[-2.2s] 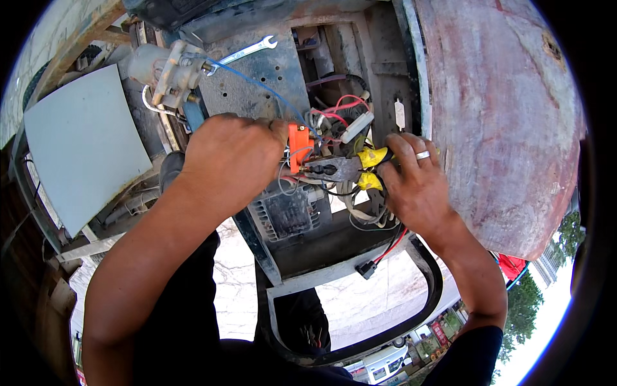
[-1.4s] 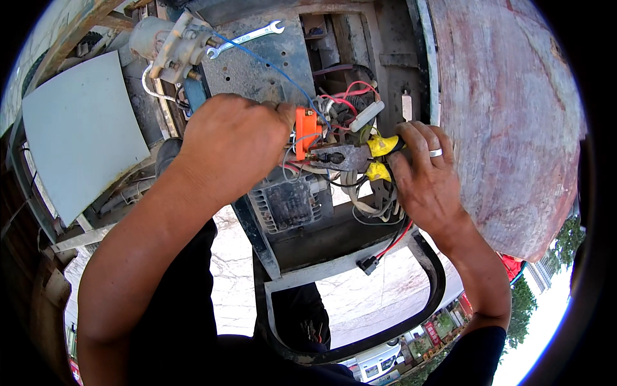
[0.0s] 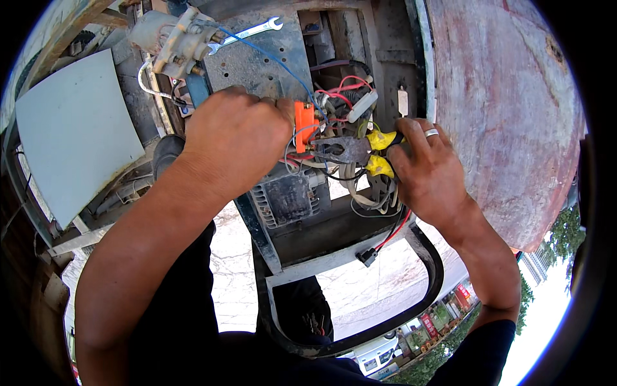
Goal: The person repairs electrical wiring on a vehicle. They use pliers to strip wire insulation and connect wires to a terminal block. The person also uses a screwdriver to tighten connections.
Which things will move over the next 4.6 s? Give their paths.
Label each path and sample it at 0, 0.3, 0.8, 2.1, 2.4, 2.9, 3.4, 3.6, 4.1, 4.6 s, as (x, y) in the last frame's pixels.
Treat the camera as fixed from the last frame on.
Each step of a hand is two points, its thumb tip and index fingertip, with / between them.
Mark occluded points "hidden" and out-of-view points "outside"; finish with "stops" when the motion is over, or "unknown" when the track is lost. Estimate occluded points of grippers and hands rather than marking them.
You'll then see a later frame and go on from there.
yellow-handled pliers: (372, 152) (375, 156) (326, 228) (281, 199) stops
orange terminal block relay: (304, 126) (301, 123) (294, 114) (284, 101) (278, 99) stops
left hand: (265, 151)/(266, 109) (269, 146)/(268, 110) (267, 137)/(263, 106) (263, 122)/(258, 117) (260, 127)/(255, 124) (246, 137)/(252, 110) (248, 141)/(265, 122) (250, 141)/(270, 124) (263, 142)/(283, 127) (156, 146)/(149, 105)
right hand: (400, 166)/(399, 153) (407, 173)/(406, 159) (345, 257)/(349, 237) (303, 217)/(304, 205) stops

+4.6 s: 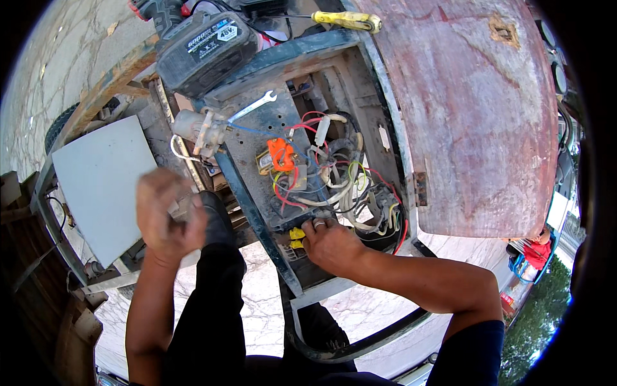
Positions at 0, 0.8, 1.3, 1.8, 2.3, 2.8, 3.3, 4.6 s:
yellow-handled pliers: (296, 237) (342, 220) (319, 248) (319, 244) (352, 238) (330, 231) (323, 259) (324, 268)
dusty gray cylindrical contactor: (201, 130) (201, 130) (205, 133) (204, 146) (211, 135) (214, 177) (221, 233) (220, 257)
left hand: (197, 200)/(192, 174) (206, 165)/(194, 106) (207, 152)/(196, 102) (212, 149)/(199, 102) (223, 152)/(206, 106) (233, 206)/(212, 159) (236, 258)/(221, 212) (221, 281)/(226, 236)
right hand: (318, 248)/(317, 237) (360, 253)/(369, 238) (348, 262)/(347, 254) (343, 264)/(343, 252) (369, 262)/(368, 252) (338, 278)/(329, 267) (343, 289)/(323, 253) (348, 287)/(332, 276)

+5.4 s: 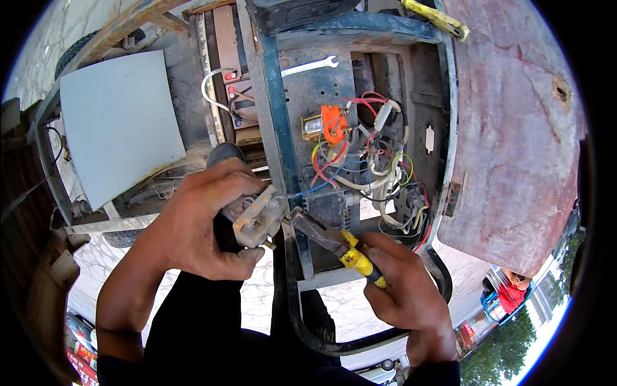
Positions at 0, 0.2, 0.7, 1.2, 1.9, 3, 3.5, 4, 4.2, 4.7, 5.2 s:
yellow-handled pliers: (351, 255) (354, 247) (356, 241) (360, 232) (362, 249) (355, 245) (357, 234) (357, 238) (365, 234) (361, 229) (357, 223)
dusty gray cylindrical contactor: (255, 216) (247, 212) (270, 222) (283, 219) (284, 221) (280, 218) (278, 219) (281, 225) (287, 223) (284, 224) (283, 220)
left hand: (248, 254)/(261, 194) (252, 245)/(251, 187) (269, 251)/(267, 194) (276, 243)/(271, 193) (272, 248)/(279, 196) (267, 245)/(271, 198) (269, 243)/(264, 201) (271, 248)/(264, 207) (278, 248)/(269, 205) (288, 246)/(273, 204) (286, 241)/(274, 202)
right hand: (371, 283)/(361, 256) (373, 279)/(367, 248) (371, 273)/(365, 241) (377, 261)/(370, 233) (373, 283)/(357, 263) (370, 275)/(367, 245) (376, 259)/(372, 232) (374, 259)/(372, 238) (373, 267)/(372, 239) (372, 256)/(368, 230) (373, 252)/(368, 228)

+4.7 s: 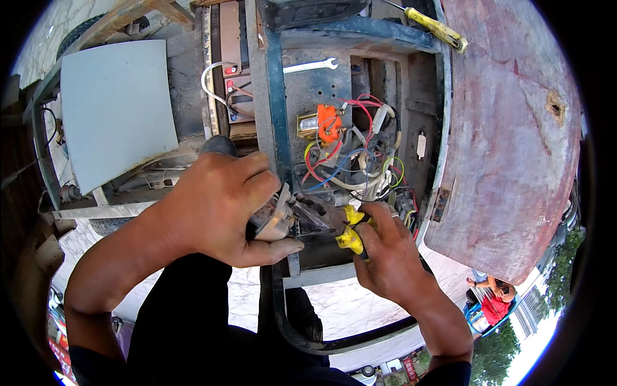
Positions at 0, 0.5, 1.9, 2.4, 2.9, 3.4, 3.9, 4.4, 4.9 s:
yellow-handled pliers: (349, 228) (346, 222) (347, 222) (344, 238) (351, 232) (347, 226) (350, 230) (356, 215) (352, 228)
dusty gray cylindrical contactor: (274, 216) (273, 212) (251, 206) (270, 217) (280, 213) (279, 212) (280, 211) (277, 207) (281, 212)
left hand: (276, 240)/(264, 195) (274, 234)/(265, 193) (266, 235)/(251, 194) (276, 245)/(270, 192) (284, 241)/(278, 185) (281, 234)/(271, 190) (283, 233)/(277, 183) stops
right hand: (358, 256)/(356, 230) (359, 252)/(356, 228) (364, 239)/(368, 229) (369, 269)/(342, 230) (361, 263)/(353, 230) (357, 254)/(351, 226) (362, 261)/(352, 230) (372, 241)/(366, 217) (366, 254)/(355, 228)

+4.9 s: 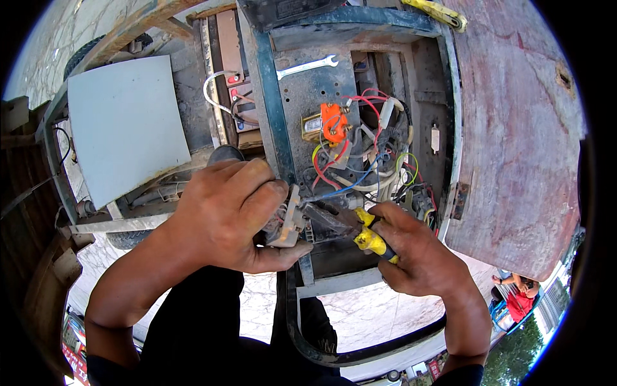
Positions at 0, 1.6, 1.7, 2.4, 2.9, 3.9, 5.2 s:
yellow-handled pliers: (365, 233) (349, 253) (348, 252) (365, 288) stops
dusty gray cylindrical contactor: (285, 219) (275, 188) (276, 187) (295, 219) (286, 244) (295, 211) (314, 207)
left hand: (291, 239)/(281, 191) (287, 218)/(278, 169) (288, 218)/(278, 169) (306, 255)/(299, 200) (296, 270)/(300, 222) (313, 248)/(307, 186) (331, 245)/(325, 187)
right hand: (382, 259)/(370, 232) (345, 298)/(363, 274) (343, 298)/(361, 274) (344, 247)/(342, 233) (322, 249)/(332, 240) (345, 213)/(357, 209) (362, 211)/(367, 204)

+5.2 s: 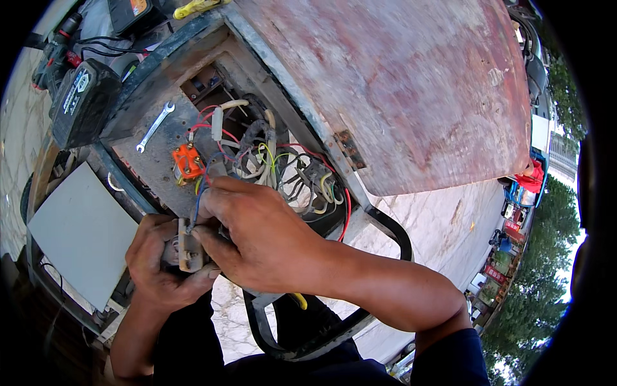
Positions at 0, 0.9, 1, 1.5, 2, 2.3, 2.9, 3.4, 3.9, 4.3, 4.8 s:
dusty gray cylindrical contactor: (183, 247) (192, 244) (191, 246) (187, 233) stops
left hand: (219, 267)/(183, 228) (224, 262)/(189, 227) (222, 262)/(189, 230) (216, 249)/(188, 219) stops
right hand: (208, 236)/(215, 226) (212, 232)/(220, 222) (209, 233)/(217, 220) (203, 225)/(210, 210) (202, 221)/(209, 205) stops

